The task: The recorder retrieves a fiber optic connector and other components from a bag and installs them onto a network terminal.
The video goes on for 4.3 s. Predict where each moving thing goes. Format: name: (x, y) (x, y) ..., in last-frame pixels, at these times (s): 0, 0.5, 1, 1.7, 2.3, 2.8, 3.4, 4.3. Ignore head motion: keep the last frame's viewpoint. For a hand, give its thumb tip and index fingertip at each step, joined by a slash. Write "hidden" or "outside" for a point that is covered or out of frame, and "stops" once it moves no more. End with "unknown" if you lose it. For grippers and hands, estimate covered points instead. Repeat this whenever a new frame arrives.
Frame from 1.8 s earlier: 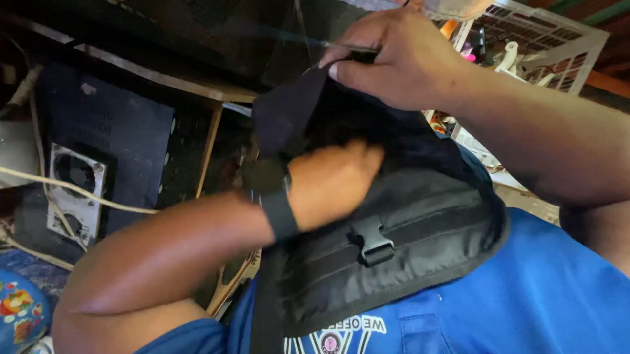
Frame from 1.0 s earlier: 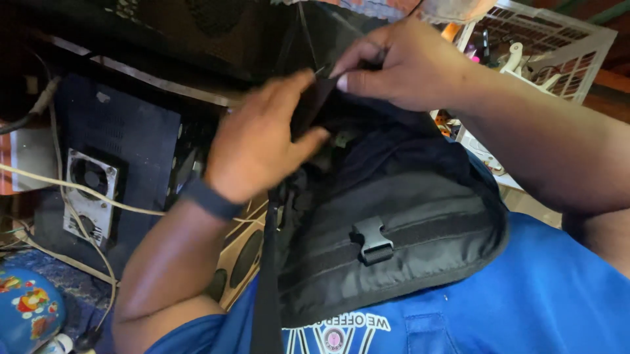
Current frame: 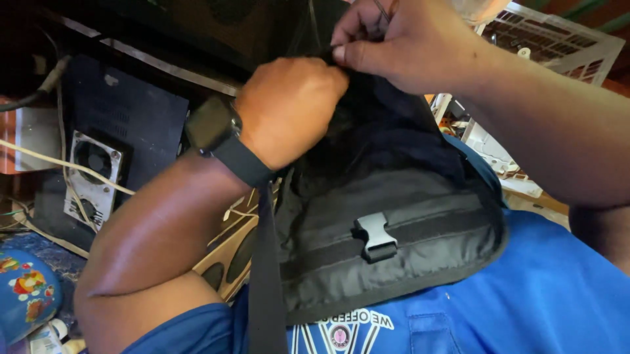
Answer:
thin black fiber optic cable: (382, 12) (385, 8) hidden hidden hidden hidden (426, 20) hidden
black buckled sling bag: (384, 187) (384, 185) (359, 190) (370, 188) (373, 188) (368, 189) (368, 186) (352, 199)
left hand: (326, 94)/(326, 95) (346, 211)/(346, 197) (341, 164)/(310, 131) (338, 125)/(343, 108) (362, 97)/(380, 94) (361, 111)/(392, 104) (353, 122)/(376, 114) (371, 162)/(374, 141)
right hand: (341, 55)/(350, 51) (339, 55)/(342, 51) (344, 59)/(345, 52) (387, 49)/(385, 40) (386, 47)/(390, 37) (367, 59)/(368, 51) (364, 70)/(363, 62) (374, 62)/(369, 40)

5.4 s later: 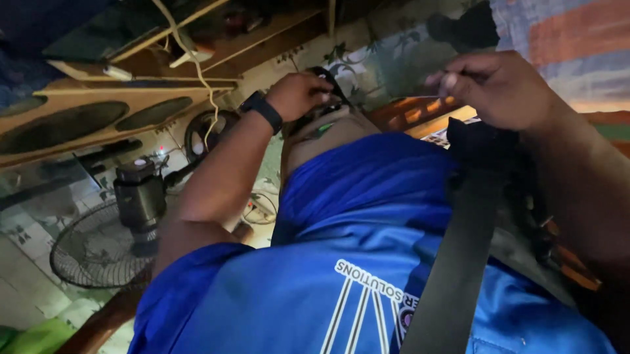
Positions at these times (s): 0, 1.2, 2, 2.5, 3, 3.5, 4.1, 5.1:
orange fiber stripping tool: hidden hidden (324, 89) (346, 62) (350, 56) (373, 39) (464, 25) (502, 60)
thin black fiber optic cable: (425, 95) (360, 89) (360, 75) (377, 54) (381, 48) (398, 14) (508, 13) hidden
left hand: (325, 103)/(331, 93) (323, 124)/(327, 100) (308, 89)/(309, 78) (321, 80)/(323, 60) (319, 105)/(316, 100) (343, 82)/(337, 62) (456, 25)/(473, 7) (317, 115)/(320, 97)
right hand: (444, 86)/(432, 82) (357, 103)/(346, 91) (355, 91)/(347, 77) (357, 69)/(357, 56) (361, 62)/(360, 50) (388, 49)/(386, 34) (501, 64)/(511, 33) (493, 78)/(501, 60)

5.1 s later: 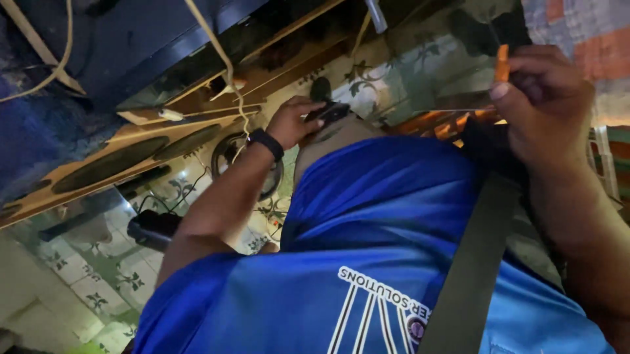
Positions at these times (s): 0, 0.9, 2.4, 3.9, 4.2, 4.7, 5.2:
orange fiber stripping tool: (502, 67) (496, 51) (460, 54) (477, 19) (493, 54) (525, 62) (598, 88)
thin black fiber optic cable: hidden (491, 21) hidden (516, 61) (486, 67) (493, 86) (488, 138)
left hand: (324, 124)/(326, 107) (298, 145)/(302, 129) (443, 86)/(446, 45) (457, 29)/(461, 13) (470, 59)/(487, 43) (473, 78)/(483, 71) (473, 46)/(489, 36)
right hand: (494, 85)/(502, 67) (489, 71)/(495, 57) (463, 79)/(474, 54) (506, 78)/(526, 61) (490, 86)/(508, 73) (520, 72)/(523, 58) outside

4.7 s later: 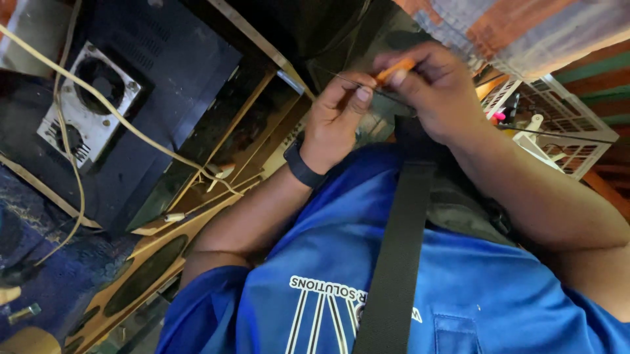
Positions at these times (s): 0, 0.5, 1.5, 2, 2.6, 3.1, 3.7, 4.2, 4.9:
orange fiber stripping tool: (396, 70) (443, 73) (413, 142) (367, 87) (357, 67) (271, 24) (292, 42) (306, 59) (317, 62)
thin black fiber optic cable: (384, 94) (401, 135) (398, 133) (422, 44) (413, 54) (406, 110) (398, 113) (410, 127) (397, 117)
left hand: (366, 95)/(373, 87) (349, 75)/(362, 62) (405, 115)/(411, 116) (345, 61)/(350, 58) (339, 80)/(358, 42) (265, 55)/(294, 17) (288, 75)/(305, 30) (298, 87)/(317, 47) (310, 86)/(329, 53)
right hand: (395, 78)/(393, 67) (470, 65)/(475, 47) (407, 56)/(383, 48) (421, 59)/(412, 56) (410, 78)/(400, 68) (413, 123)/(413, 105) (415, 132)/(414, 115) (420, 146)/(416, 128) (409, 136)/(403, 118)

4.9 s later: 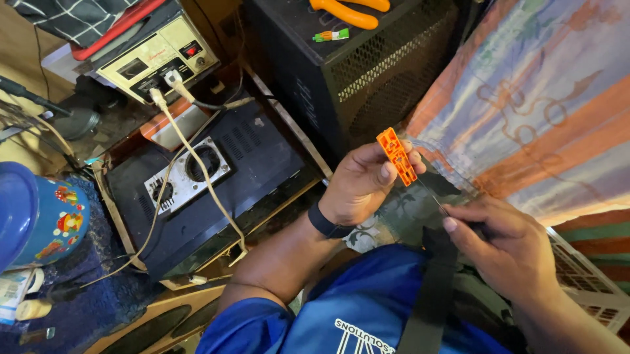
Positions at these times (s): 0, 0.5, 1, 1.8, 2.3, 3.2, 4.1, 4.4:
orange fiber stripping tool: (397, 156) (402, 159) (400, 163) (406, 168) (403, 169) (407, 177) (399, 179) (387, 168)
thin black fiber optic cable: (442, 208) (428, 193) (425, 196) (423, 193) (420, 190) (417, 191) (422, 202) (428, 210)
left hand: (389, 169)/(405, 154) (394, 172)/(411, 158) (394, 174)/(410, 155) (403, 180)/(420, 165) (354, 145)/(417, 165) (418, 185)/(422, 175) (409, 180)/(408, 172) (397, 169)/(398, 160)
right hand: (450, 225)/(447, 211) (436, 208)/(433, 198) (431, 205)/(431, 201) (428, 199)/(420, 196) (425, 193)/(421, 194) (425, 193)/(420, 189) (427, 210)/(426, 213) (433, 215)/(433, 218)

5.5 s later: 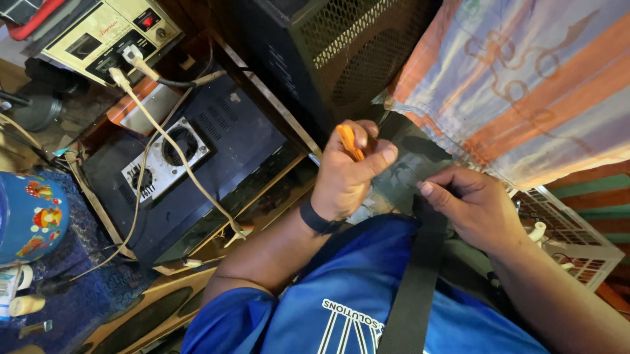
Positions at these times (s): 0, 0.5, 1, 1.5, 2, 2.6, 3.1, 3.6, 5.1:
orange fiber stripping tool: (349, 143) (324, 124) (348, 136) (353, 140) (308, 114) (277, 125) (263, 131) (249, 138) (249, 138)
thin black fiber optic cable: (418, 184) (420, 184) (417, 184) (418, 183) (417, 184) (409, 178) (401, 179) (401, 170) (372, 155)
left hand: (388, 157)/(361, 145) (360, 137)/(336, 125) (383, 154)/(358, 137) (387, 161)/(364, 140) (343, 121)/(316, 113) (285, 128)/(275, 120) (254, 125)/(239, 113) (392, 172)/(399, 159) (363, 156)/(370, 151)
right hand: (425, 189)/(424, 192) (429, 189)/(426, 191) (425, 189)/(425, 192) (425, 188)/(424, 191) (424, 190)/(422, 194) (417, 187)/(412, 186) (410, 187)/(404, 184) (401, 178)/(396, 177) (379, 167)/(381, 148)

